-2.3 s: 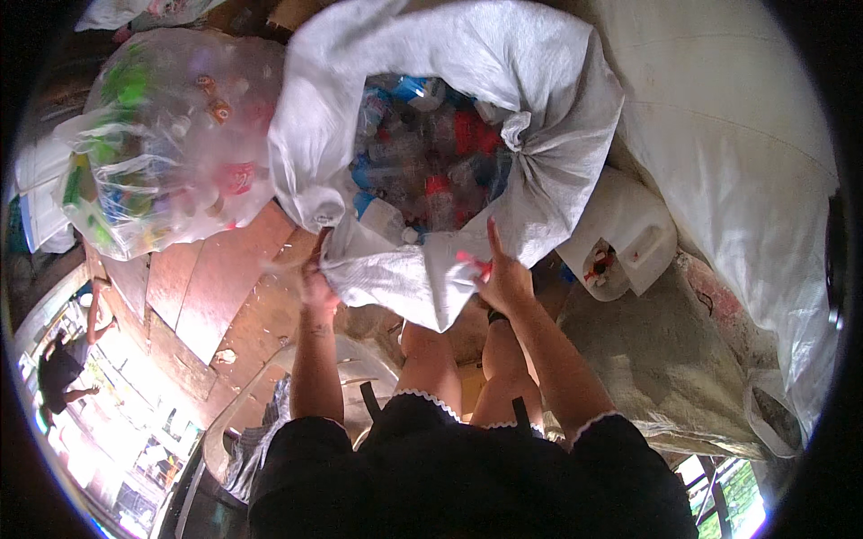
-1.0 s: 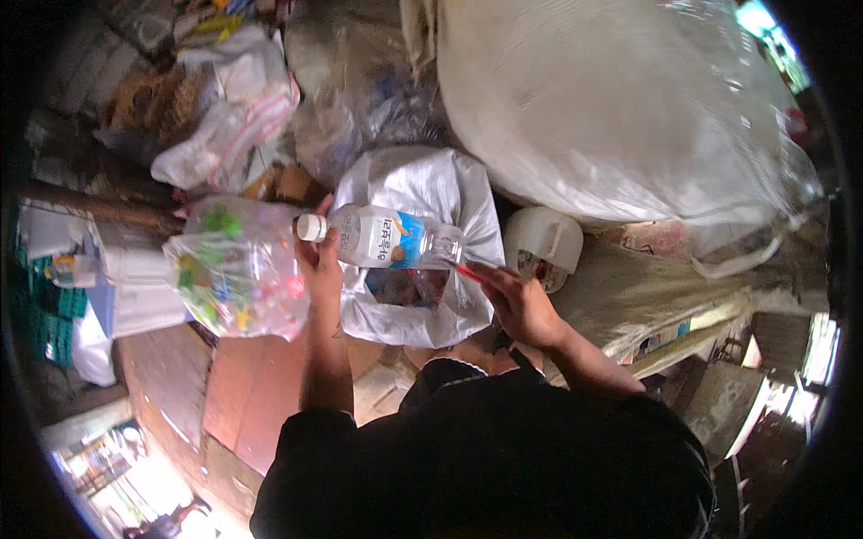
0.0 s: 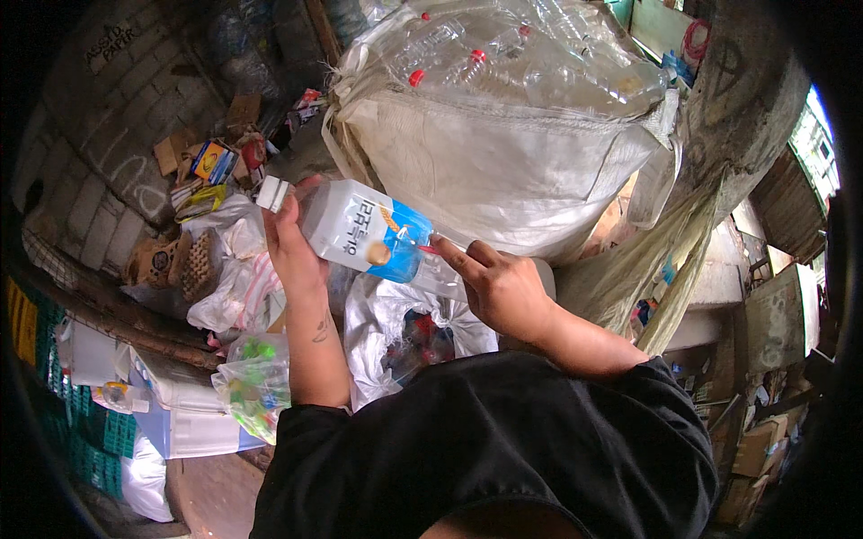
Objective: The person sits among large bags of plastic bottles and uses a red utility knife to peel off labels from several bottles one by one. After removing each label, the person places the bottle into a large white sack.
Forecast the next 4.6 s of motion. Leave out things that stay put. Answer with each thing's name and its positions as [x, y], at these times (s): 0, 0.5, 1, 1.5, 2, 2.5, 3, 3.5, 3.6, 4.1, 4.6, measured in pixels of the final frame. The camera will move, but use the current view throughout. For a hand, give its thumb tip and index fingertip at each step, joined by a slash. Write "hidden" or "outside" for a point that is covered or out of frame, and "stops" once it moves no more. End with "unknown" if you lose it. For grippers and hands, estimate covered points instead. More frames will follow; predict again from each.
red utility knife: [429, 249] [523, 229] [560, 249] [569, 261] [572, 271] [576, 277] [580, 284] [575, 291] [573, 295] [581, 296] [584, 288]
large clear plastic bottle: [375, 237] [414, 234] [454, 223] [467, 225] [474, 229] [471, 236] [474, 233] [472, 245] [472, 245] [479, 242] [495, 225]
blue and white bottle label: [376, 233] [389, 218] [438, 205] [452, 206] [459, 202] [451, 209] [456, 207] [444, 218] [442, 222] [453, 219] [461, 194]
small white bottle cap: [274, 194] [295, 166] [344, 137] [367, 135] [373, 126] [369, 117] [373, 114] [367, 143] [370, 149] [392, 148] [409, 108]
left hand: [279, 198]/[288, 181] [299, 171]/[329, 156] unknown
right hand: [472, 276]/[438, 239] [511, 272]/[504, 240] [543, 295]/[536, 255] [552, 301]/[547, 263] [555, 307]/[548, 270] [545, 318]/[551, 267] [539, 329]/[559, 268] [528, 334]/[554, 278] [525, 336]/[552, 280] [530, 333]/[558, 280] [533, 321]/[565, 268]

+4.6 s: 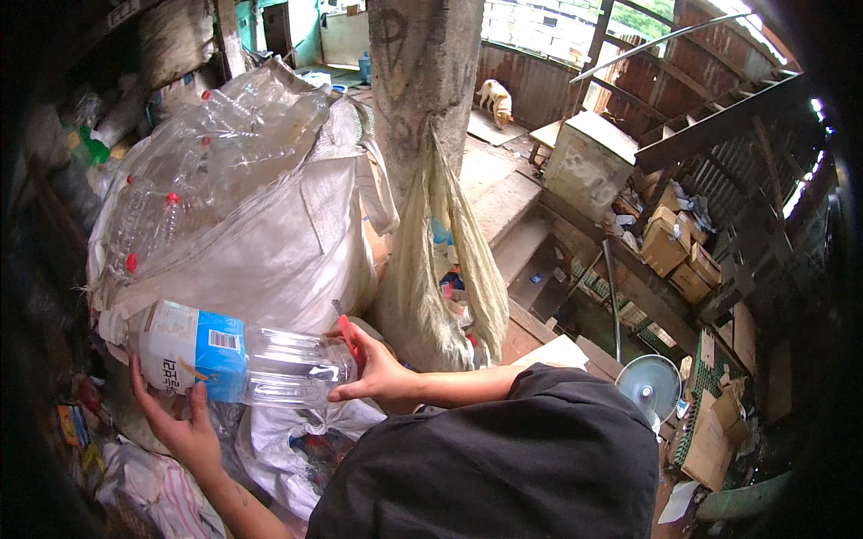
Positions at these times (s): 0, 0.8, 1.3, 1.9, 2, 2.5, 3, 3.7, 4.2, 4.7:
red utility knife: [349, 337] [358, 342] [383, 361] [485, 313] [506, 304] [568, 318] [604, 347] [541, 253] [548, 248] [576, 232]
large clear plastic bottle: [232, 358] [246, 367] [291, 379] [405, 276] [429, 265] [526, 271] [566, 311] [477, 283] [480, 271] [509, 227]
blue and white bottle label: [196, 353] [210, 363] [257, 374] [386, 258] [412, 246] [484, 245] [414, 271] hidden hidden hidden
small white bottle cap: [112, 326] [137, 350] [195, 361] [326, 202] [357, 192] [494, 188] [538, 245] [392, 279] [359, 360] hidden
left hand: [194, 382]/[136, 358] [209, 388]/[162, 372] [255, 391]/[223, 386] [368, 264]/[342, 257] [386, 252]/[370, 248] [447, 252]/[452, 249] [440, 286]/[430, 270] [394, 255]/[387, 277] [365, 359]/[355, 360] [373, 407]/[353, 411]
right hand: [331, 396]/[325, 334] [339, 396]/[334, 338] [365, 404]/[366, 355] [453, 349]/[469, 306] [473, 337]/[491, 297] [570, 313]/[551, 310] [604, 353]/[589, 350] [541, 286]/[521, 266] [539, 278]/[531, 253] [566, 250]/[564, 232]

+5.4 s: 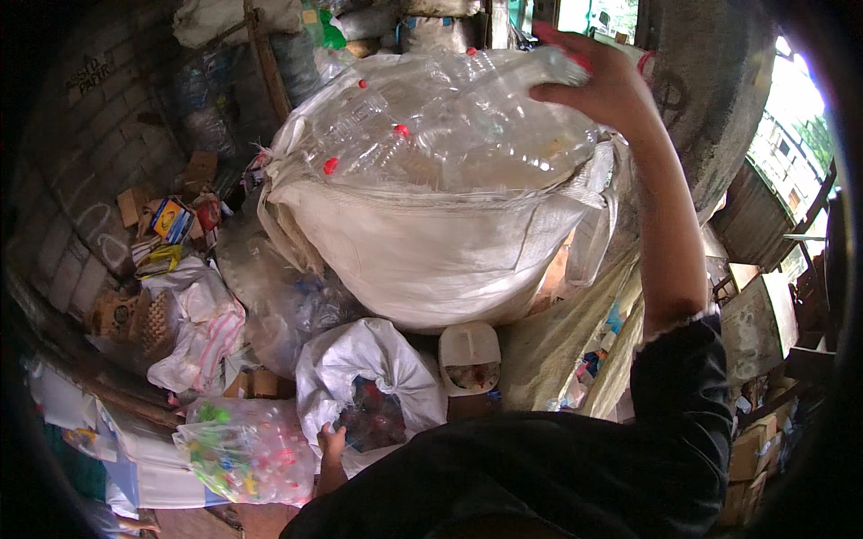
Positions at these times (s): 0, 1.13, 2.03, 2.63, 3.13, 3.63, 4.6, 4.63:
red utility knife: [564, 47] [474, 335] [477, 442] [472, 451] [467, 448] [480, 453] [459, 433] [458, 430]
clear mouthwash bottle with white cap: hidden hidden hidden hidden [396, 402] [391, 401] [371, 408] [377, 408]
left hand: [343, 429]/[325, 425] [348, 463]/[335, 462] [354, 431]/[357, 428] [358, 424]/[360, 424] [394, 400]/[384, 395] [392, 401]/[381, 399] [363, 416]/[369, 405] [370, 416]/[377, 404]
right hand: [533, 96]/[550, 42] [468, 350]/[467, 348] [477, 447]/[476, 445] [471, 455]/[472, 451] [466, 453]/[466, 448] [476, 463]/[476, 458] [443, 448]/[452, 433] [442, 441]/[453, 424]

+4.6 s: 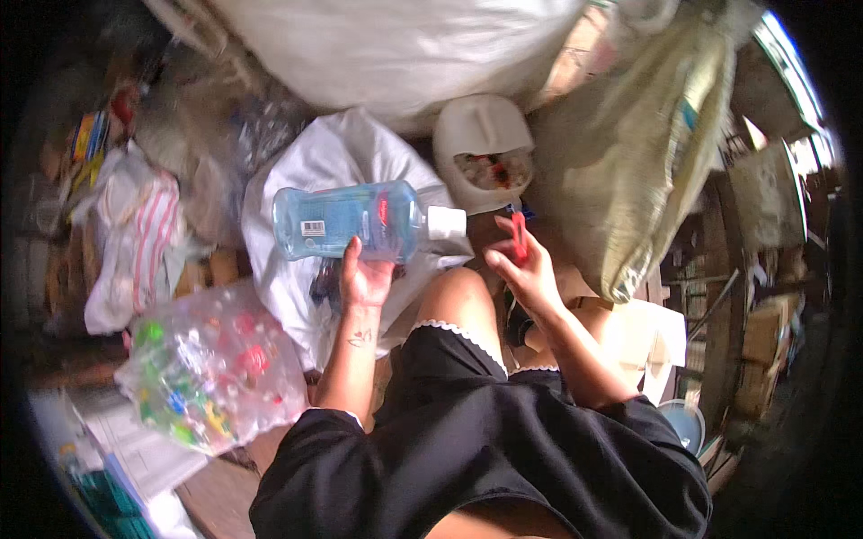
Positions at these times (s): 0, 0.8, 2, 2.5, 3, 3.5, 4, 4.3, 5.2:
red utility knife: [519, 239] [752, 229] [723, 332] [727, 337] [723, 321] [726, 310] [675, 292] [647, 304] [632, 315]
clear mouthwash bottle with white cap: [361, 222] [630, 266] [667, 295] [670, 294] [610, 260] [617, 262] [610, 254] [619, 239] [522, 174]
Colgate Plax label sleeve: [345, 222] [618, 288] [657, 309] [659, 305] [600, 292] [606, 295] [606, 278] [615, 261] [522, 182]
left hand: [350, 240]/[360, 217] [605, 340]/[627, 252] [622, 360]/[640, 247] [602, 346]/[634, 245] [577, 355]/[603, 239] [573, 356]/[601, 236] [570, 359]/[608, 210] [588, 333]/[623, 180] [457, 220]/[538, 121]
right hand: [494, 264]/[504, 231] [728, 251]/[720, 229] [696, 328]/[713, 283] [688, 346]/[709, 313] [710, 352]/[737, 314] [703, 355]/[741, 312] [645, 347]/[697, 300] [628, 358]/[668, 314] [615, 333]/[629, 299]

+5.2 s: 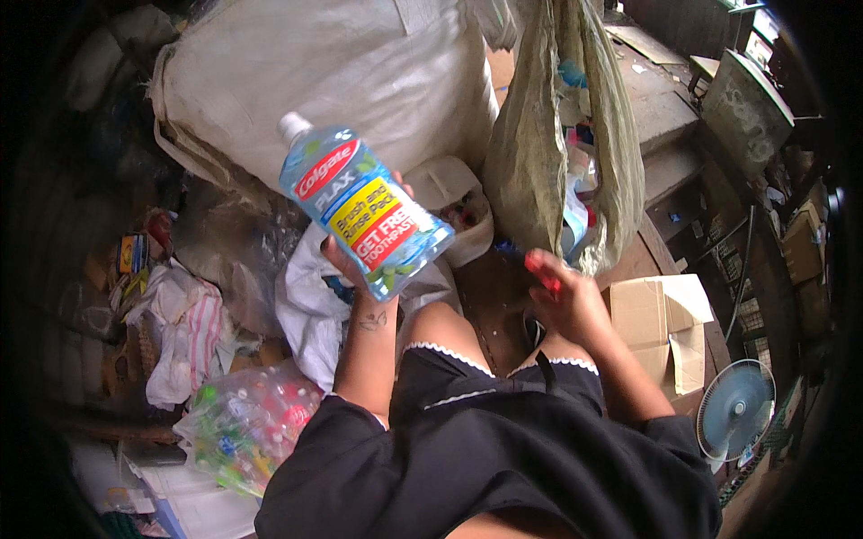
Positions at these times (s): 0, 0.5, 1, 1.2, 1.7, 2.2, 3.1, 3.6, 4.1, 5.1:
red utility knife: [542, 274] [425, 227] [404, 231] [393, 229] [363, 242] [343, 250] [270, 296] [310, 235] [340, 267] [435, 265]
clear mouthwash bottle with white cap: [361, 209] [339, 231] [329, 248] [331, 248] [312, 264] [293, 280] [242, 317] [256, 318] [307, 306] [387, 253]
Colgate Plax label sleeve: [364, 213] [345, 242] [335, 255] [338, 258] [324, 275] [298, 295] [248, 321] [267, 295] [313, 281] [396, 268]
left hand: [323, 242]/[370, 176] [302, 268]/[350, 196] [289, 279]/[336, 218] [295, 280]/[337, 230] [302, 297]/[330, 247] [291, 324]/[297, 289] [285, 338]/[230, 328] [289, 354]/[285, 336] [291, 330]/[297, 291] [410, 266]/[358, 224]
right hand: [533, 296]/[530, 262] [441, 287]/[437, 232] [417, 287]/[416, 239] [407, 285]/[404, 237] [382, 283]/[371, 248] [347, 283]/[331, 279] [274, 301]/[273, 293] [300, 248]/[300, 250] [311, 293]/[317, 287] [399, 304]/[413, 234]

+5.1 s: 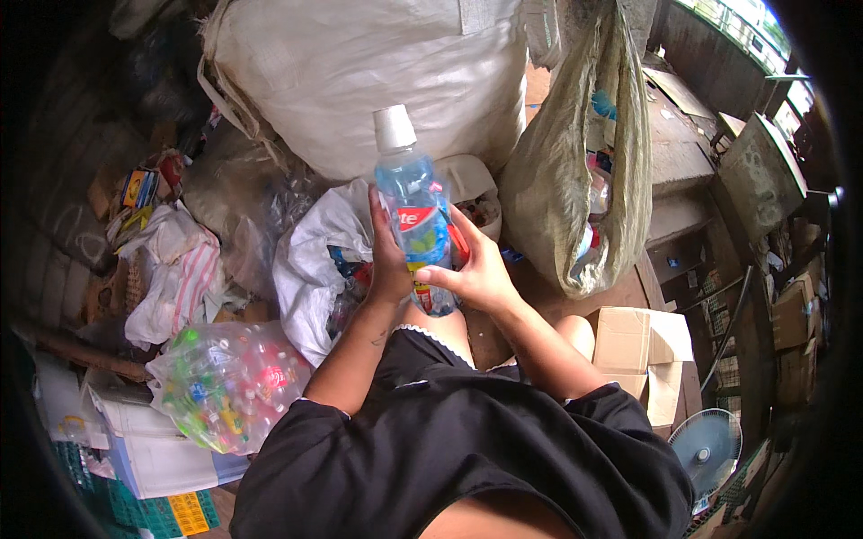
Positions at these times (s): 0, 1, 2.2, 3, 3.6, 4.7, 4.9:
red utility knife: [457, 240] [555, 196] [613, 201] [544, 238] [488, 225] [570, 213] [563, 207]
clear mouthwash bottle with white cap: [415, 220] [437, 246] [402, 241] [461, 291] [482, 234] [467, 250] [492, 264]
Colgate Plax label sleeve: [421, 236] [494, 229] [525, 231] [503, 239] [445, 204] [442, 243] [467, 224]
left hand: [435, 236]/[392, 189] [418, 256]/[419, 210] [348, 250]/[434, 199] [382, 293]/[521, 280] [471, 273]/[463, 199] [460, 283]/[464, 224] [468, 307]/[476, 247]
right hand: [418, 267]/[442, 209] [522, 189]/[515, 194] [588, 198]/[583, 203] [527, 238]/[532, 238] [496, 237]/[503, 203] [536, 211]/[533, 205] [535, 219]/[535, 226]

